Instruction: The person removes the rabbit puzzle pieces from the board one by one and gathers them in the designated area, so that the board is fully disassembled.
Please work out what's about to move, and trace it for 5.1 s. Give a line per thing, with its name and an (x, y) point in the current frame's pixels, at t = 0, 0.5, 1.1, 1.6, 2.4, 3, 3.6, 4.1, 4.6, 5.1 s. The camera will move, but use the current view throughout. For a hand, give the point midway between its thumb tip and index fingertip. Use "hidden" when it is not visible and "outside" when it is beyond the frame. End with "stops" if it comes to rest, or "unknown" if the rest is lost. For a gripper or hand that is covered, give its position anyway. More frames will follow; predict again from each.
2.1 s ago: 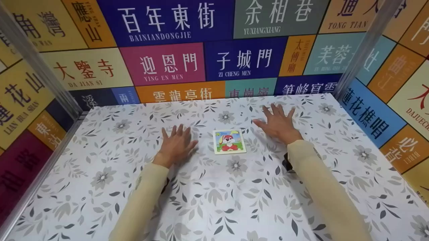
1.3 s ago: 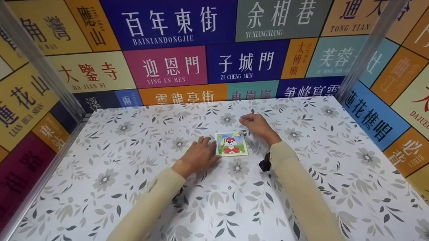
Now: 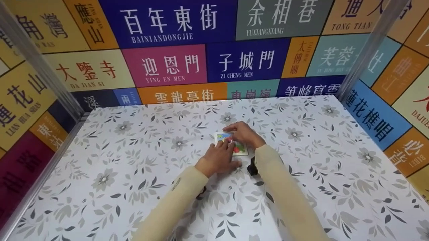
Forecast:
green and blue corner puzzle piece: (221, 137) (221, 137) (221, 137) (222, 137) (222, 136) (236, 127) (257, 131) stops
right hand: (231, 131) (231, 132) (231, 133) (232, 132) (228, 130) (240, 122) (263, 124) (262, 127) stops

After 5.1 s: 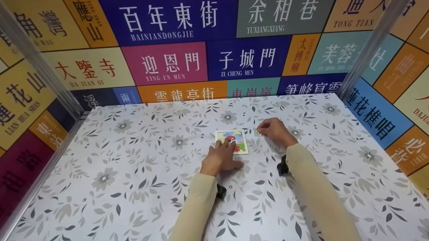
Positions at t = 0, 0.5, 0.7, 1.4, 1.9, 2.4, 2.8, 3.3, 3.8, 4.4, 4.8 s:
blue and red edge puzzle piece: (231, 136) (231, 136) (231, 136) (231, 136) (231, 136) (229, 136) (229, 136) (229, 136) (230, 135) (250, 127) (265, 129)
left hand: (243, 150) (243, 149) (246, 148) (252, 149) stops
right hand: (262, 128) (262, 126) (263, 122) (246, 121) (235, 127) (230, 130) (232, 131) (234, 131) (234, 127) (256, 120) (271, 121)

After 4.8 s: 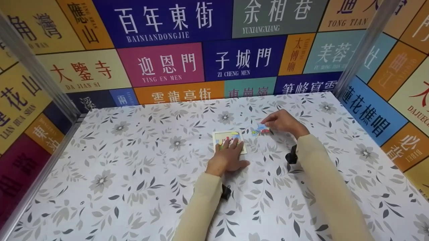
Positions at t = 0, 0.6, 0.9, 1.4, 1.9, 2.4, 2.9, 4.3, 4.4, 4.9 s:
blue and yellow corner puzzle piece: (236, 135) (236, 135) (236, 135) (236, 135) (236, 135) (237, 136) (236, 136) (256, 123) (260, 124) (276, 128)
right hand: (268, 121) (271, 127) (271, 126) (255, 122) (243, 129) (241, 131) (241, 133) (261, 118) (265, 118) (282, 123)

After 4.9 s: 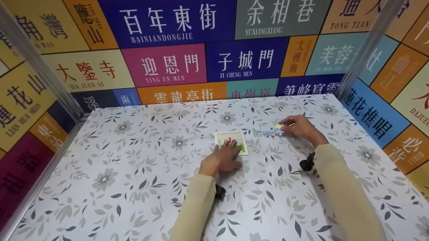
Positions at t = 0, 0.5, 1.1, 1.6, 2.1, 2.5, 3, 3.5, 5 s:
puzzle piece with yellow stripe: (222, 142) (222, 142) (222, 142) (222, 142) (222, 142) (222, 142) (223, 142) (223, 143) (245, 132)
right hand: (284, 124) (288, 127) (285, 125) (265, 122) (244, 124) (233, 128) (230, 135) (230, 137) (252, 126)

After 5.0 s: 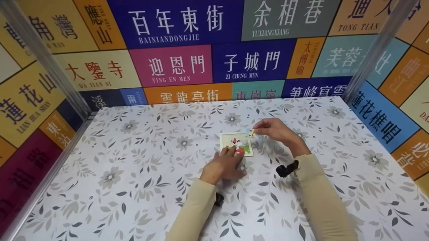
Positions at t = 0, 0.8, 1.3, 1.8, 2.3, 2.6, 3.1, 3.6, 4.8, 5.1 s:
puzzle piece with yellow stripe: (250, 133) (264, 142) stops
right hand: (257, 127) (270, 136) (271, 140) (271, 139) (259, 133) (255, 131) (244, 132) (242, 136) (240, 135) (244, 131)

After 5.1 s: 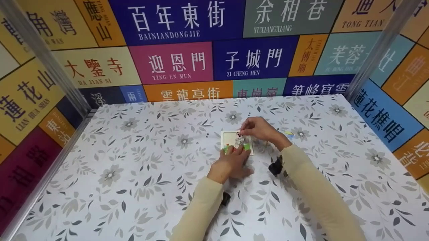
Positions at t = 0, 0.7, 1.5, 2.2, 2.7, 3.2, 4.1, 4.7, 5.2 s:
rabbit face puzzle piece: (239, 139) (272, 138) (279, 144) (277, 142) hidden hidden hidden (276, 141) (276, 141)
pale blue and green puzzle piece: (245, 141) (245, 141) (245, 141) (245, 141) (245, 141) (245, 141) (245, 139) (273, 136) (289, 140)
right hand: (245, 129) (276, 128) (282, 136) (276, 132) (258, 134) (251, 137) (254, 133) (277, 127) (294, 133)

